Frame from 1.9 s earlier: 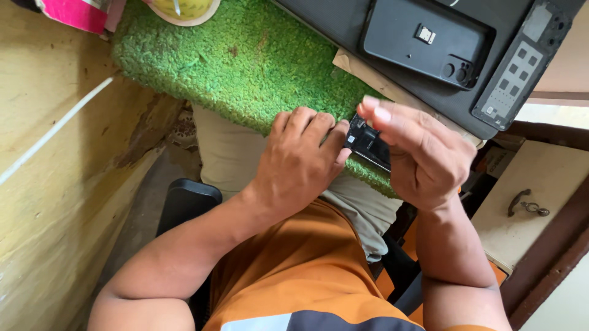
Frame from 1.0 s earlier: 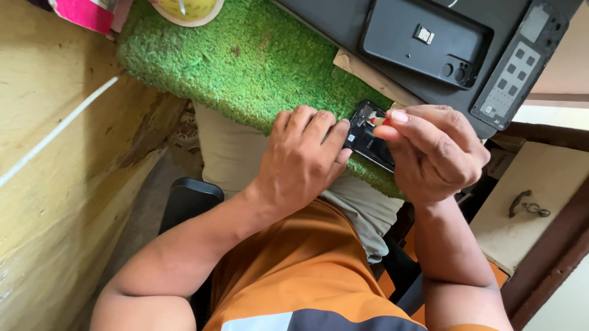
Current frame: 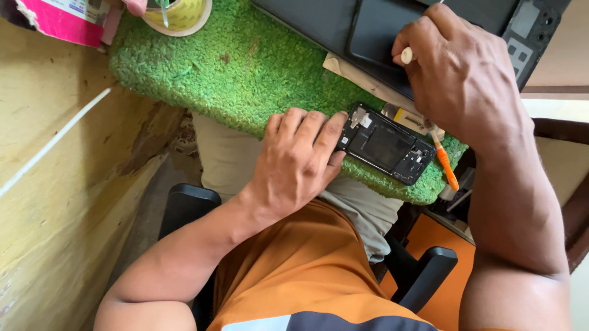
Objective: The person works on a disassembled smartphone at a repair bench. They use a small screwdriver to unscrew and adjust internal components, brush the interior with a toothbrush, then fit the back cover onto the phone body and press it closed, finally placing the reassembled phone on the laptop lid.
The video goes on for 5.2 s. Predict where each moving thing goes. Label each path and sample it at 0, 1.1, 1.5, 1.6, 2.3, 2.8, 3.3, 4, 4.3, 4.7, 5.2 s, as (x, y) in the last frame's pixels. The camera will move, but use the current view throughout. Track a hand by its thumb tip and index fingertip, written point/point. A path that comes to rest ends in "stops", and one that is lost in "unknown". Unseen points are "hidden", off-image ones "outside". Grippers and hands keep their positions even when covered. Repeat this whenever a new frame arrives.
smartphone body: (385, 145) (374, 159) (378, 161) (379, 161) (363, 149) (363, 150) (364, 151) (364, 151) (372, 153) (379, 159) (379, 159)
small red and white screwdriver: (407, 57) (423, 165) (422, 161) (423, 162) (426, 163) (478, 159) (468, 155) (445, 162) (443, 167) (452, 161) (452, 161)
left hand: (338, 155)/(342, 113) (367, 190)/(390, 136) (372, 190)/(393, 137) (372, 191)/(394, 138) (377, 189)/(404, 154) (374, 185)/(404, 154) (378, 187)/(406, 157) (376, 191)/(406, 150) (372, 191)/(405, 145) (368, 187)/(398, 141) (368, 189)/(398, 141)
right hand: (418, 57)/(413, 54) (415, 160)/(420, 155) (413, 155)/(418, 150) (415, 157)/(418, 150) (421, 160)/(422, 147) (484, 161)/(510, 154) (472, 157)/(493, 151) (436, 166)/(461, 153) (443, 164)/(460, 155) (456, 156)/(476, 143) (450, 159)/(467, 146)

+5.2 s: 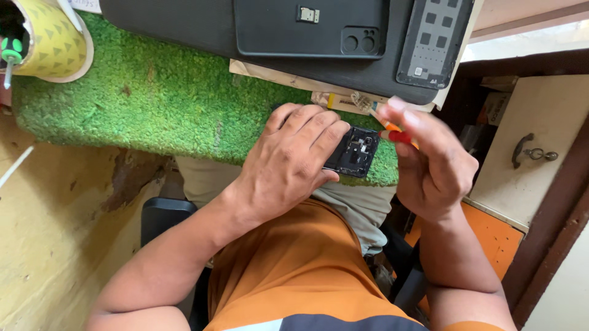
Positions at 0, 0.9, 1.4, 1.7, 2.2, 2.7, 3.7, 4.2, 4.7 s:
smartphone body: (333, 147) (333, 147) (335, 147) (326, 143) (327, 144) (327, 142) (311, 137) stops
small red and white screwdriver: (397, 136) (389, 138) (454, 118) (377, 31) outside (343, 57) (373, 148) (439, 130) (412, 138)
left hand: (332, 179)/(345, 124) (333, 178)/(344, 124) (332, 177)/(347, 124) (318, 174)/(334, 124) (316, 172)/(334, 129) (319, 172)/(333, 127) (309, 161)/(348, 137) (308, 161)/(347, 136) (305, 164)/(346, 138)
right hand: (396, 134)/(407, 117) (390, 136)/(404, 130) (434, 115)/(471, 76) (360, 36)/(364, 33) (333, 3)/(327, 0) unknown

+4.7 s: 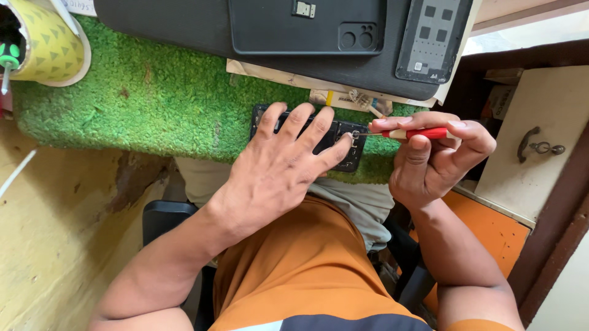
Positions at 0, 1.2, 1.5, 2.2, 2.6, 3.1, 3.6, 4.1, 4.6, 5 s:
smartphone body: (308, 139) (312, 141) (311, 140) (311, 137) (309, 137) (308, 137) (311, 139) (237, 157) (251, 154) (276, 140)
small red and white screwdriver: (412, 134) (369, 142) (379, 142) (372, 148) (376, 150) (373, 153) (380, 148) (290, 95) (306, 107) (306, 107)
orange and white toothbrush: (374, 110) (374, 110) (374, 110) (374, 110) (374, 110) (374, 110) (374, 110) (374, 110) (374, 110) (390, 120)
left hand: (306, 163)/(346, 136) (305, 172)/(322, 119) (288, 172)/(300, 104) (290, 169)/(296, 101) (290, 169)/(295, 101) (290, 168)/(295, 102) (300, 170)/(311, 105) (239, 194)/(223, 125) (248, 195)/(250, 102) (223, 118)/(297, 91)
right hand: (420, 141)/(452, 124) (381, 138)/(380, 128) (378, 140)/(384, 131) (366, 140)/(377, 126) (382, 135)/(388, 120) (366, 136)/(385, 122) (359, 129)/(371, 109) (304, 96)/(300, 70) (412, 91)/(418, 85) (384, 119)/(391, 104)

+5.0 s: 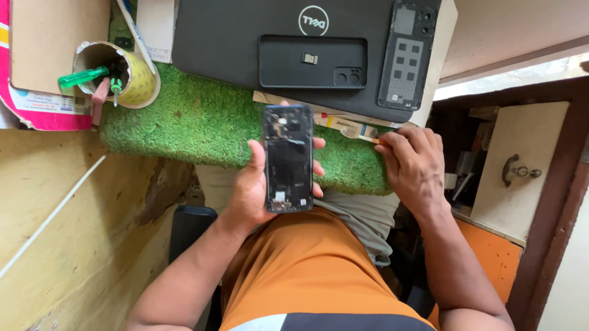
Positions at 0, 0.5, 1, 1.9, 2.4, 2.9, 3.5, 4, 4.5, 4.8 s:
smartphone body: (288, 158) (314, 185) (306, 159) (294, 152) (307, 144) (307, 148) (324, 156) (326, 159) (335, 175) (350, 198)
orange and white toothbrush: (375, 140) (363, 149) (329, 209) (364, 152) stops
blue phone back cover with dark inner side: (407, 57) (407, 57) (407, 57) (407, 57) (415, 66) (317, 153) (321, 155) (321, 159) (332, 174) (351, 197)
left hand: (248, 139)/(305, 122) (296, 163)/(322, 134) (272, 137)/(306, 113) (258, 132)/(282, 96) (267, 126)/(301, 91) (276, 130)/(299, 91) (285, 134)/(317, 96) (304, 147)/(324, 103) (323, 161)/(343, 125) (347, 187)/(368, 177)
right hand: (379, 146)/(383, 134) (377, 158)/(369, 154) (353, 208)/(345, 204) (377, 99)/(442, 64) (429, 107)/(435, 96) (326, 209)/(308, 178) (327, 213)/(309, 187) (328, 216)/(314, 191) (347, 207)/(356, 160) (349, 169)/(360, 156)

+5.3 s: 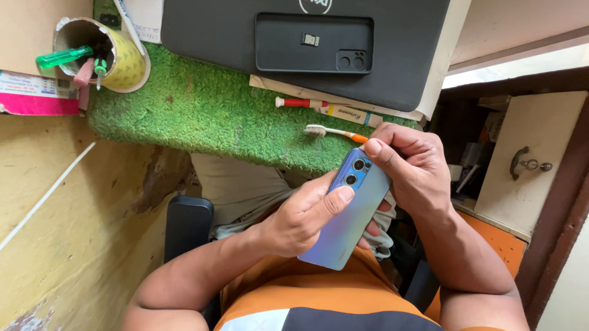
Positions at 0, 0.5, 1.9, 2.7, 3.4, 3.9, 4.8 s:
smartphone body: (346, 207) (351, 192) (362, 180) (366, 172) (373, 167) (356, 179) (351, 169)
blue phone back cover with dark inner side: (346, 207) (353, 193) (364, 183) (366, 177) (372, 171) (356, 179) (352, 168)
left hand: (345, 189)/(377, 182) (352, 208)/(366, 192) (343, 197)/(339, 178) (338, 191)/(333, 170) (336, 191)/(338, 167) (331, 226)/(352, 168) (355, 197)/(351, 181)
right hand: (371, 144)/(369, 160) (365, 180)/(355, 171) (378, 185)/(381, 168) (397, 178)/(403, 164) (404, 170)/(409, 158) (384, 133)/(379, 113) (366, 212)/(377, 180)

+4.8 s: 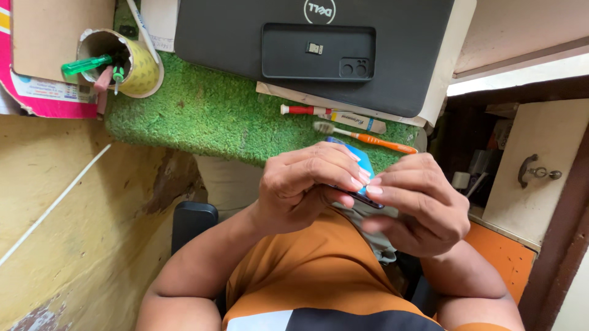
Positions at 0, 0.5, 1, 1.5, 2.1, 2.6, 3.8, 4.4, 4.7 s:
smartphone body: (353, 173) (351, 180) (328, 174) (312, 169) (299, 168) (295, 169) (296, 177) (278, 152) (291, 147)
blue phone back cover with dark inner side: (353, 171) (352, 180) (328, 174) (312, 167) (299, 166) (295, 166) (296, 175) (278, 151) (291, 146)
left hand: (356, 200)/(353, 184) (350, 193)/(351, 170) (334, 202)/(335, 180) (318, 194)/(313, 183) (295, 186)/(289, 174) (285, 184)/(279, 172) (283, 193)/(273, 181) (288, 159)/(300, 144) (306, 155)/(313, 139)
right hand: (368, 215)/(379, 184) (358, 198)/(373, 176) (335, 188)/(346, 169) (312, 183)/(319, 171) (323, 170)/(329, 155) (328, 168)/(337, 152) (348, 161)/(343, 157) (336, 137)/(338, 120) (322, 48)/(327, 38)

